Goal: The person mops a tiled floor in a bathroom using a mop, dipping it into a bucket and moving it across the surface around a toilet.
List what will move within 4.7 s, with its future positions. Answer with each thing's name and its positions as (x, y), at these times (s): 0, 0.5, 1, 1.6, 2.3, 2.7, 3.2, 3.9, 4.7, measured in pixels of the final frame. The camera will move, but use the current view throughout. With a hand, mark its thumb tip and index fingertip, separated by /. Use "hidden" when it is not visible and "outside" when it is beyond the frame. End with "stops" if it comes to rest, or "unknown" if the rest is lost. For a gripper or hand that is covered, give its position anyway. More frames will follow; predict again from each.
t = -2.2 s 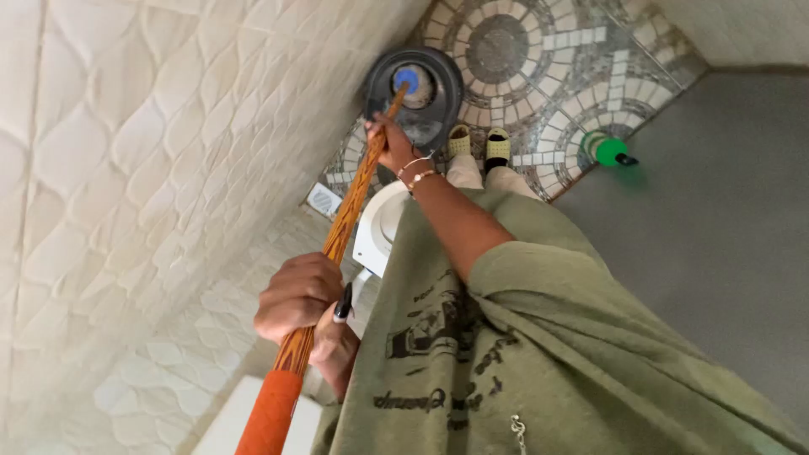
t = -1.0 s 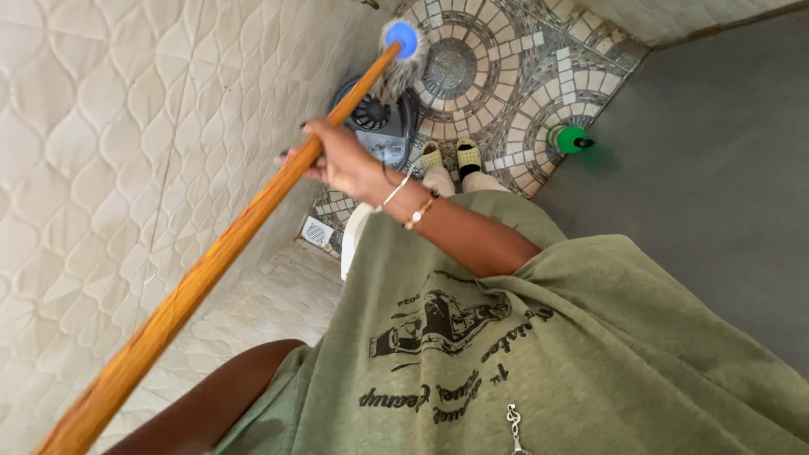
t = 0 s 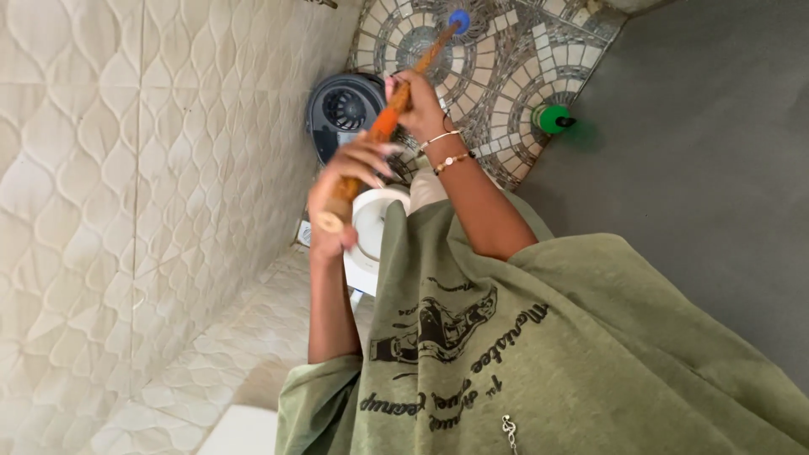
string mop with wood-pattern handle: (393, 111) (479, 95) (545, 87) (595, 74) (562, 44) (537, 17) outside (593, 17) (667, 122)
left hand: (354, 240)/(379, 186) (509, 145)/(495, 144) (582, 118)/(574, 110) (579, 83)/(583, 71) (528, 56)/(539, 46) (519, 26)/(518, 21) outside (573, 8)/outside (652, 118)/(648, 110)
right hand: (398, 69)/(398, 73) (478, 52)/(474, 59) (668, 63)/(638, 35) (687, 171)/(668, 189) (680, 110)/(649, 135) (604, 63)/(581, 105) (651, 67)/(628, 118) (739, 67)/(680, 118) (743, 288)/(736, 285)

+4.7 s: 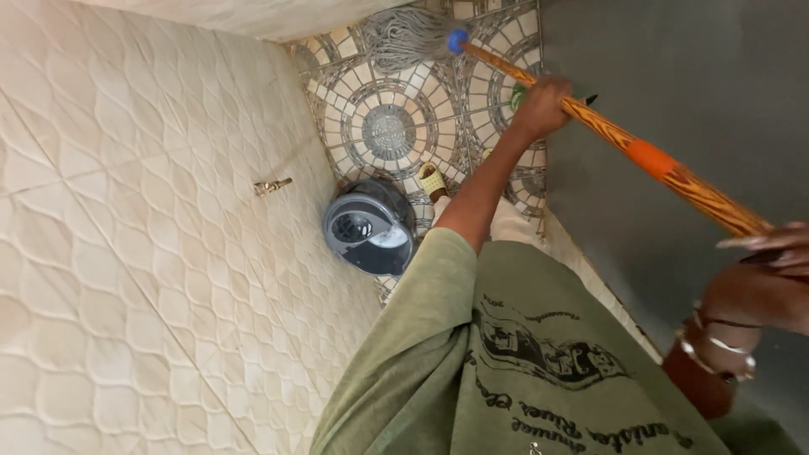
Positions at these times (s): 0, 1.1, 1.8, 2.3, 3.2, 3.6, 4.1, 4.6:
string mop with wood-pattern handle: (587, 115) (490, 147) (510, 124) (596, 95) (574, 143) (518, 128) (477, 117) (563, 105)
left hand: (574, 105)/(564, 102) (464, 144)/(462, 138) (477, 94)/(467, 80) (587, 62)/(582, 41) (548, 138)/(550, 134) (495, 127)/(495, 119) (453, 112)/(450, 108) (540, 82)/(534, 61)
right hand: (784, 255)/(775, 249) (704, 193)/(670, 198) (726, 176)/(719, 172) (748, 234)/(771, 233) (789, 240)/(759, 233) (744, 194)/(707, 204) (661, 113)/(649, 148) outside/(797, 158)

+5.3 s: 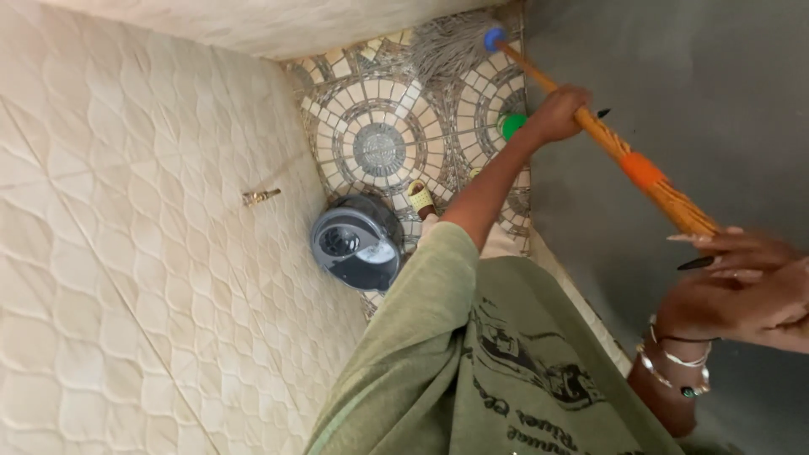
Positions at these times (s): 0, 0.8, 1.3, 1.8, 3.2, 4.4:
string mop with wood-pattern handle: (595, 128) (508, 160) (447, 149) (460, 146) (564, 171) (532, 156)
left hand: (585, 116)/(583, 111) (486, 156)/(490, 153) (435, 148)/(434, 145) (446, 121)/(433, 105) (548, 167)/(543, 161) (526, 123)/(497, 105)
right hand: (757, 278)/(727, 254) (720, 240)/(692, 238) (610, 146)/(602, 166) (631, 171)/(620, 175) (767, 240)/(755, 247) (783, 195)/(754, 229)

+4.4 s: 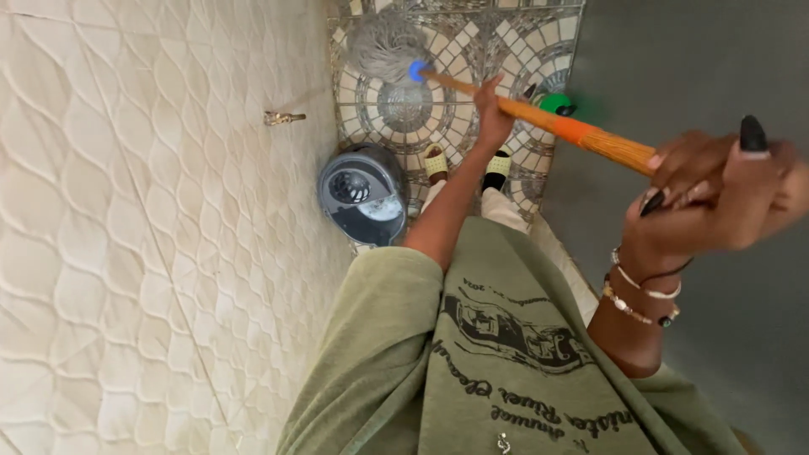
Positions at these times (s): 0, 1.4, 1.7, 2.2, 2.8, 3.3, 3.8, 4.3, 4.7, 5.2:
string mop with wood-pattern handle: (523, 112) (538, 123) (499, 126) (460, 126) (430, 122) (479, 101) (558, 83) (613, 89) (588, 130) (533, 128)
left hand: (527, 94)/(502, 67) (538, 123)/(532, 111) (502, 129)/(492, 123) (462, 126)/(456, 125) (421, 127)/(412, 110) (454, 85)/(454, 78) (553, 64)/(533, 49) (607, 84)/(610, 59) (569, 123)/(571, 113) (512, 119)/(518, 112)
right hand: (758, 149)/(721, 188) (760, 190)/(709, 192) (694, 154)/(656, 154) (647, 124)/(621, 140) (583, 88)/(574, 117) (676, 83)/(662, 126) (757, 170)/(742, 187) (796, 230)/(760, 240) (755, 298)/(727, 280) (747, 271)/(708, 253)

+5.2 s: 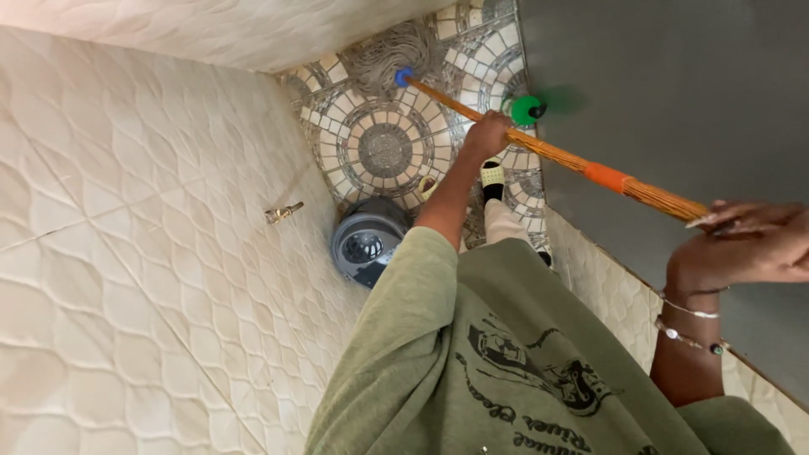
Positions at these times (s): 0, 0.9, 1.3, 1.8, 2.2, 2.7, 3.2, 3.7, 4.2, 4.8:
string mop with wood-pattern handle: (532, 145) (450, 167) (496, 161) (574, 122) (619, 113) (575, 120) (521, 88) (515, 107) (495, 121) (426, 149)
left hand: (506, 137)/(509, 130) (437, 149)/(415, 133) (471, 125)/(445, 106) (546, 91)/(522, 70) (603, 88)/(584, 55) (582, 126)/(584, 110) (492, 115)/(491, 125) (550, 173)/(531, 188) (523, 210)/(500, 220) (475, 245)/(461, 250)
right hand: (794, 235)/(746, 224) (612, 178)/(613, 198) (682, 229)/(685, 263) (760, 219)/(761, 268) (776, 234)/(771, 284) (575, 234)/(559, 215) (526, 58)/(525, 61) (508, 62)/(500, 67) (490, 76)/(484, 84) (411, 105)/(413, 112)

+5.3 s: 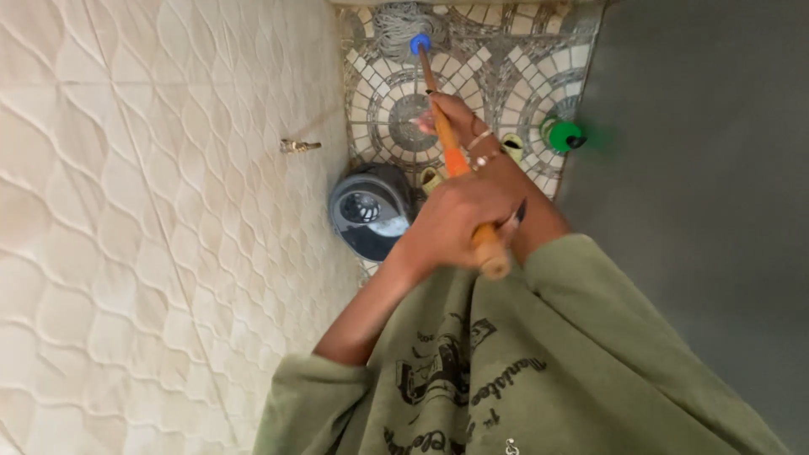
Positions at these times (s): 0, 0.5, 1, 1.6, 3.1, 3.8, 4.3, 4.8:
string mop with wood-pattern handle: (445, 133) (478, 121) (536, 138) (555, 151) (626, 171) (603, 200) (509, 170) (510, 178)
left hand: (512, 225)/(502, 222) (503, 118)/(488, 118) (526, 124)/(515, 123) (539, 143)/(533, 142) (625, 149)/(634, 126) (578, 186)/(584, 180) (494, 159)/(493, 153) (505, 153)/(500, 143)
right hand: (431, 92)/(428, 101) (606, 110)/(550, 99) (767, 182)/(703, 188) (804, 222)/(760, 216) (715, 322)/(733, 374) outside/(776, 322) (749, 249)/(695, 249) (762, 253)/(704, 285)

